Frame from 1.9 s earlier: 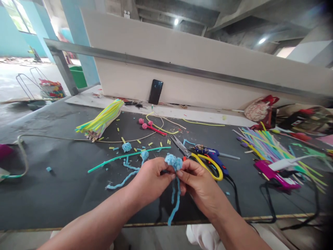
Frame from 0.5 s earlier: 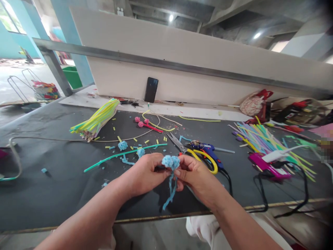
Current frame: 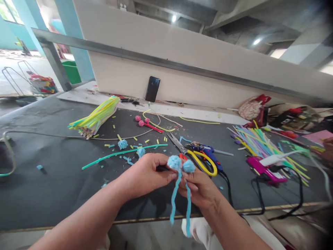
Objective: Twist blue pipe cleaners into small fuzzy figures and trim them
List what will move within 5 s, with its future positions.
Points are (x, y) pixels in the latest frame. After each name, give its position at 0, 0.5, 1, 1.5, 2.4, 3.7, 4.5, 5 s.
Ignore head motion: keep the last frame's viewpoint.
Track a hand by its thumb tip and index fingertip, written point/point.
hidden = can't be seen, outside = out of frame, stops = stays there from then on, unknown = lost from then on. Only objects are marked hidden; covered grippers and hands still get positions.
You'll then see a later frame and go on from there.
blue pipe cleaner figure with ball head: (175, 165) (168, 162) (163, 157) (171, 162) (165, 154) (167, 159) (168, 156) (175, 152)
blue pipe cleaner figure with ball head: (188, 169) (195, 176) (188, 163) (178, 166) (173, 160) (174, 159) (174, 160) (177, 159)
left hand: (175, 177)/(174, 179) (176, 173)/(179, 179) (169, 174)/(167, 178) (170, 173)/(169, 178) (171, 166)/(170, 169) (167, 166)/(166, 174) (173, 172)/(171, 168) (176, 168)/(174, 166)
right hand: (182, 174)/(181, 171) (194, 183)/(187, 181) (184, 167)/(184, 168) (173, 172)/(172, 172) (170, 169)/(171, 167) (174, 162)/(177, 166) (175, 166)/(179, 173) (178, 162)/(180, 171)

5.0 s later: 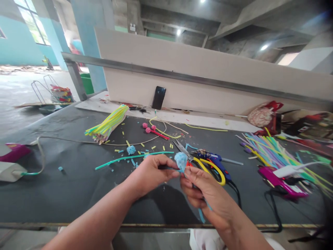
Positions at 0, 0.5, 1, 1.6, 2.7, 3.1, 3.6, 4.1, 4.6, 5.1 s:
blue pipe cleaner figure with ball head: (180, 159) (177, 160) (180, 161) (154, 212) (167, 173) (175, 177) (179, 184) (180, 185) (182, 190) (182, 192)
blue pipe cleaner figure with ball head: (182, 165) (180, 163) (182, 165) (166, 201) (179, 179) (183, 187) (187, 196) (186, 197) hidden hidden
left hand: (182, 174)/(179, 172) (182, 166)/(178, 171) (184, 174)/(180, 171) (170, 189)/(171, 193) (171, 184)/(172, 197) (167, 194)/(169, 203) (174, 199)/(171, 210) (171, 198)/(172, 210) (169, 195)/(170, 207) (165, 196)/(166, 210)
right hand: (183, 169)/(186, 178) (182, 170)/(184, 178) (182, 171)/(184, 180) (172, 203)/(180, 211) (180, 183)/(179, 196) (174, 194)/(174, 181) (177, 203)/(182, 199) (179, 204)/(177, 202) (178, 204)/(179, 200) (178, 207)/(178, 202)

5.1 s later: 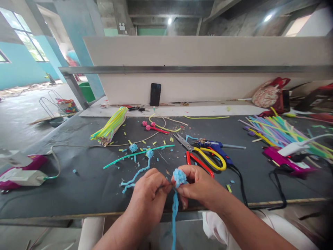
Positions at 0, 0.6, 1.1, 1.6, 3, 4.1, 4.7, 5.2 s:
blue pipe cleaner figure with ball head: (180, 178) (177, 172) (175, 175) (185, 183) (167, 232) outside outside outside
blue pipe cleaner figure with ball head: hidden (185, 179) (173, 202) (156, 235) hidden hidden outside outside
left hand: (165, 183)/(167, 195) (177, 186)/(177, 196) (172, 188)/(171, 195) (175, 184)/(171, 195) (146, 236)/outside outside outside outside
right hand: (177, 192)/(176, 187) (180, 190)/(175, 181) (174, 185)/(173, 177) (175, 187)/(180, 193) (164, 238)/(158, 243) outside outside outside

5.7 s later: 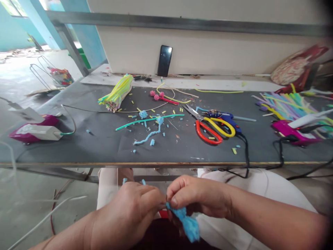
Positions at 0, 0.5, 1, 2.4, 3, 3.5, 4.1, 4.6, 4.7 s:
blue pipe cleaner figure with ball head: (185, 221) (186, 220) (188, 222) (151, 226) (191, 224) (142, 220) (197, 236) (149, 225) (188, 217)
blue pipe cleaner figure with ball head: (193, 226) (193, 225) (193, 224) (137, 229) (200, 227) (130, 236) (205, 225) (192, 223) (190, 223)
left hand: (157, 203)/(165, 212) (153, 207)/(164, 211) (156, 206)/(159, 214) (161, 214)/(159, 214) (164, 216)/(164, 223) (166, 218)/(163, 215) (168, 221)/(167, 234) (166, 218)/(167, 220) (166, 216)/(169, 220)
right hand: (175, 207)/(170, 208) (176, 213)/(170, 216) (171, 214)/(169, 219) (172, 203)/(174, 218) (180, 224)/(177, 231) (183, 212)/(172, 210) (184, 230)/(187, 245) (178, 213)/(183, 228) (174, 202)/(181, 238)

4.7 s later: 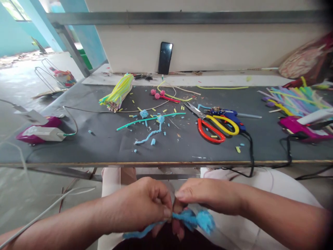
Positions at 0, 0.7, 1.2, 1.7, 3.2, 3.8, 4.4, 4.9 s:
blue pipe cleaner figure with ball head: (189, 218) (149, 236) (159, 226) (161, 219) (151, 234) (152, 235) (174, 129) (176, 120)
blue pipe cleaner figure with ball head: (190, 224) (139, 235) (146, 228) (147, 222) (141, 239) (141, 244) (170, 125) (170, 120)
left hand: (166, 216)/(169, 221) (162, 225)/(160, 221) (162, 216)/(166, 223) (167, 208)/(170, 214) (172, 218)/(166, 229) (173, 220)/(164, 235) (176, 142)/(178, 149) (181, 139)/(183, 139)
right hand: (174, 203)/(182, 238) (180, 220)/(179, 230) (176, 222)/(176, 241) (174, 217)/(176, 234) (179, 214)/(181, 225) (182, 224)/(183, 236) (193, 146)/(184, 147) (176, 143)/(181, 148)

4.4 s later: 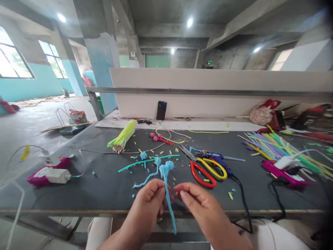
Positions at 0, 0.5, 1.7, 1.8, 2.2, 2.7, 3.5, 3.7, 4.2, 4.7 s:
blue pipe cleaner figure with ball head: (166, 175) (167, 167) (153, 162) (165, 172) outside outside outside outside (160, 226) (156, 220)
blue pipe cleaner figure with ball head: (162, 171) (162, 167) (147, 160) (161, 170) hidden hidden outside outside hidden hidden
left hand: (167, 187)/(169, 195) (171, 184)/(173, 184) (155, 176)/(152, 180) (163, 189)/(158, 193) (173, 232)/(169, 239) outside outside (177, 246)/(170, 246) (165, 227)/(162, 228) (169, 224)/(158, 243)
right hand: (181, 192)/(175, 192) (167, 189)/(172, 194) unknown

